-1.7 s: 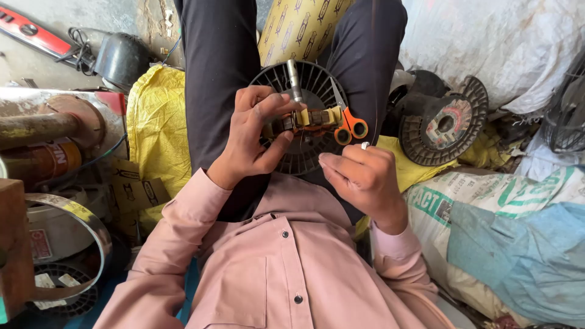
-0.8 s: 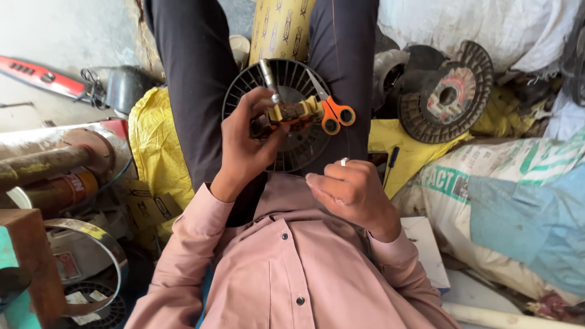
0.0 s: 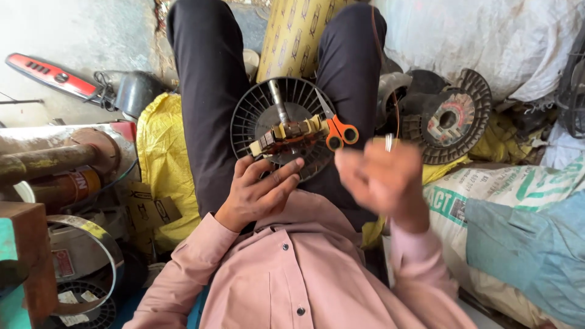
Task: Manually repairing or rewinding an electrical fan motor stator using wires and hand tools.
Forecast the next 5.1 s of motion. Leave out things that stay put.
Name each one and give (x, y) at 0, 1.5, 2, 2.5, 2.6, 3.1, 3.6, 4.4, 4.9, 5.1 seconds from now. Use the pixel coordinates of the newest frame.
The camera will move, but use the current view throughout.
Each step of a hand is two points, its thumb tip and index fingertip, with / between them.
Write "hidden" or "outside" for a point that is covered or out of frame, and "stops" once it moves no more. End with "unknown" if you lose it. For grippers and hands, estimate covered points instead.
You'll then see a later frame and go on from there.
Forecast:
fan motor stator with steel shaft: (288, 136) (286, 134) (285, 133) (287, 131) (283, 131) (273, 136) (262, 138) (284, 132) (263, 137) (279, 136)
thin copper winding wire: (336, 154) (321, 147) (306, 89) (296, 88) (287, 86) (283, 64) (271, 130) (293, 89) (271, 122) (287, 163)
left hand: (289, 176)/(294, 176) (285, 180)/(299, 168) (286, 172)/(301, 165) (282, 168)/(297, 156) (281, 158)/(280, 154) (255, 145)/(269, 102) (242, 125)/(262, 97) (290, 176)/(292, 155) (244, 132)/(255, 95) (257, 122)/(271, 104)
right hand: (338, 159)/(349, 168) (323, 153)/(339, 162) (309, 88)/(311, 85) (298, 82)/(299, 81) (288, 84)/(289, 80) (286, 60)/(291, 60) (272, 140)/(277, 137) (295, 87)/(297, 87) (272, 126)/(281, 131) (289, 169)/(298, 172)

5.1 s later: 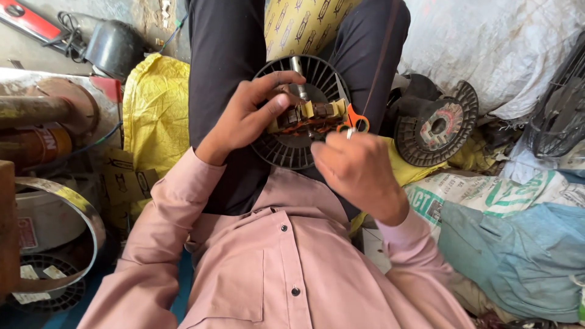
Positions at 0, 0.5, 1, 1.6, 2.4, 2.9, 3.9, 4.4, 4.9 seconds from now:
fan motor stator with steel shaft: (307, 116) (310, 116) (320, 112) (307, 115) (311, 110) (309, 112) (307, 117) (316, 111) (309, 116)
thin copper winding wire: (314, 145) (339, 179) (314, 59) (311, 144) (349, 114) (324, 85) (337, 153) (312, 57) (313, 142)
left hand: (288, 98)/(302, 81) (297, 162)/(322, 156) (310, 143)/(317, 134) (269, 102)/(294, 72) (319, 148)/(326, 129) (317, 148)/(324, 134) (301, 164)/(321, 154) (309, 130)/(324, 85) (263, 85)/(273, 75)
right hand: (314, 152)/(324, 156) (342, 183)/(355, 189) (319, 52)/(320, 55) (311, 152)/(321, 154) (353, 114)/(357, 111) (329, 83)/(329, 79) (339, 155)/(358, 168) (313, 53)/(314, 51) (313, 152)/(323, 156)

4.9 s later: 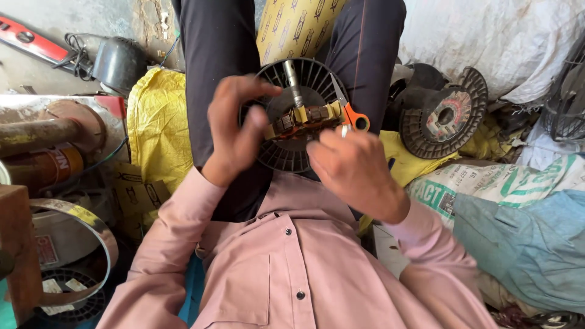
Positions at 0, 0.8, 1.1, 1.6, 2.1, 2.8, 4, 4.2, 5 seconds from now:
fan motor stator with steel shaft: (303, 119) (303, 117) (289, 122) (301, 118) stops
thin copper winding wire: (309, 145) (301, 57) (298, 122) (342, 94) (294, 62) (342, 85) (323, 161) (318, 163) (316, 84)
left hand: (253, 92)/(265, 80) (289, 114)/(304, 71) (262, 107)/(285, 81) (311, 166)/(312, 148) (278, 111)/(287, 65) (311, 169)/(313, 147) (284, 112)/(294, 99) (261, 82)/(272, 68) (295, 159)/(317, 147)
right hand: (310, 154)/(320, 158) (302, 55)/(304, 52) (295, 133)/(305, 135) (345, 93)/(352, 98) (295, 64)/(303, 65) (342, 86)/(353, 91) (325, 167)/(328, 167) (322, 171)/(326, 171) (318, 78)/(322, 77)

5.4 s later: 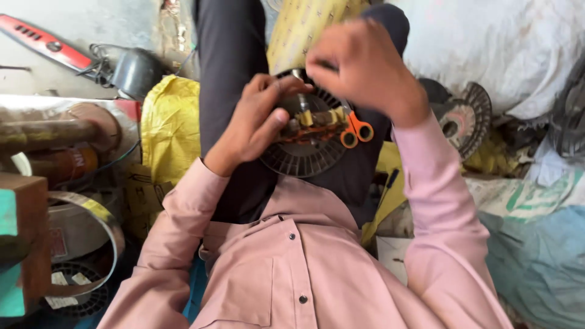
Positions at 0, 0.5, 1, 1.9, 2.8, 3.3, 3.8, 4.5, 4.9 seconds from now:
thin copper winding wire: (308, 66) (322, 167) (313, 70) (346, 135) (313, 148) (342, 94) (303, 65) (340, 101) (307, 67)
left hand: (287, 114)/(303, 83) (302, 163)/(312, 150) (307, 150)/(308, 103) (309, 171)/(319, 155) (269, 107)/(290, 95) (305, 168)/(314, 154) (273, 108)/(292, 71) (308, 171)/(318, 150) (295, 108)/(306, 74)
right hand: (306, 63)/(316, 61) (324, 171)/(333, 171) (317, 64)/(320, 64) (344, 137)/(363, 150) (316, 154)/(328, 161) (345, 93)/(357, 95) (306, 63)/(317, 71) (342, 102)/(349, 105) (310, 67)/(316, 65)

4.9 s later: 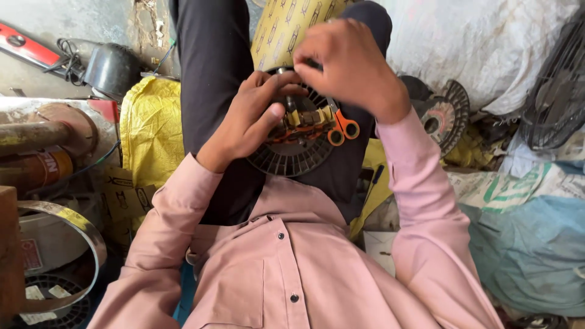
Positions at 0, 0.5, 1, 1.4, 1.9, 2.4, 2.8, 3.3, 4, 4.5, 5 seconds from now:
fan motor stator with steel shaft: (299, 122) (297, 123) (301, 122) (282, 125) (297, 121) (292, 124) (297, 126) (305, 129) (291, 129) (289, 127) (297, 123)
thin copper winding wire: (295, 66) (313, 167) (301, 73) (292, 118) (337, 101) (294, 72) (314, 175) (296, 70) (308, 88) (299, 147) (302, 143)
left hand: (284, 108)/(295, 73) (297, 175)/(300, 155) (298, 160)/(299, 137) (280, 143)/(289, 96) (300, 171)/(305, 147) (269, 118)/(281, 81) (291, 173)/(300, 156) (295, 148)/(309, 101) (264, 116)/(273, 78) (261, 133)/(265, 102) (286, 148)/(294, 144)
right hand: (298, 66)/(304, 63) (315, 173)/(328, 177) (302, 68)/(304, 67) (289, 122)/(305, 126) (341, 101)/(357, 112) (295, 68)/(310, 83) (320, 179)/(322, 176) (299, 71)/(300, 70) (309, 92)/(315, 94) (302, 154)/(304, 153) (303, 149)/(305, 146)

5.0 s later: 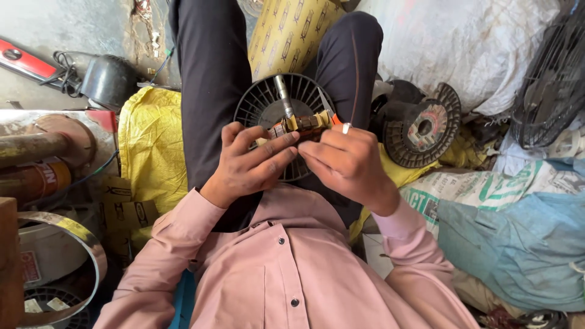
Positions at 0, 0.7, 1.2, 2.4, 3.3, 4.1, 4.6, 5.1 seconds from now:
thin copper winding wire: (301, 146) (305, 140) (313, 142) (329, 97) (287, 99) (312, 83) (310, 97) (278, 78)
left hand: (285, 153)/(293, 148) (270, 131)/(258, 110) (266, 133)/(259, 98) (293, 161)/(307, 152) (273, 138)/(282, 98) (298, 166)/(300, 151) (296, 154)/(313, 145) (274, 126)/(277, 87)
right hand: (302, 153)/(304, 149) (306, 141)/(309, 136) (314, 141)/(318, 136) (330, 98)/(335, 100) (286, 99)/(293, 103) (313, 82)/(316, 81) (313, 97)/(315, 91) (278, 80)/(285, 84)

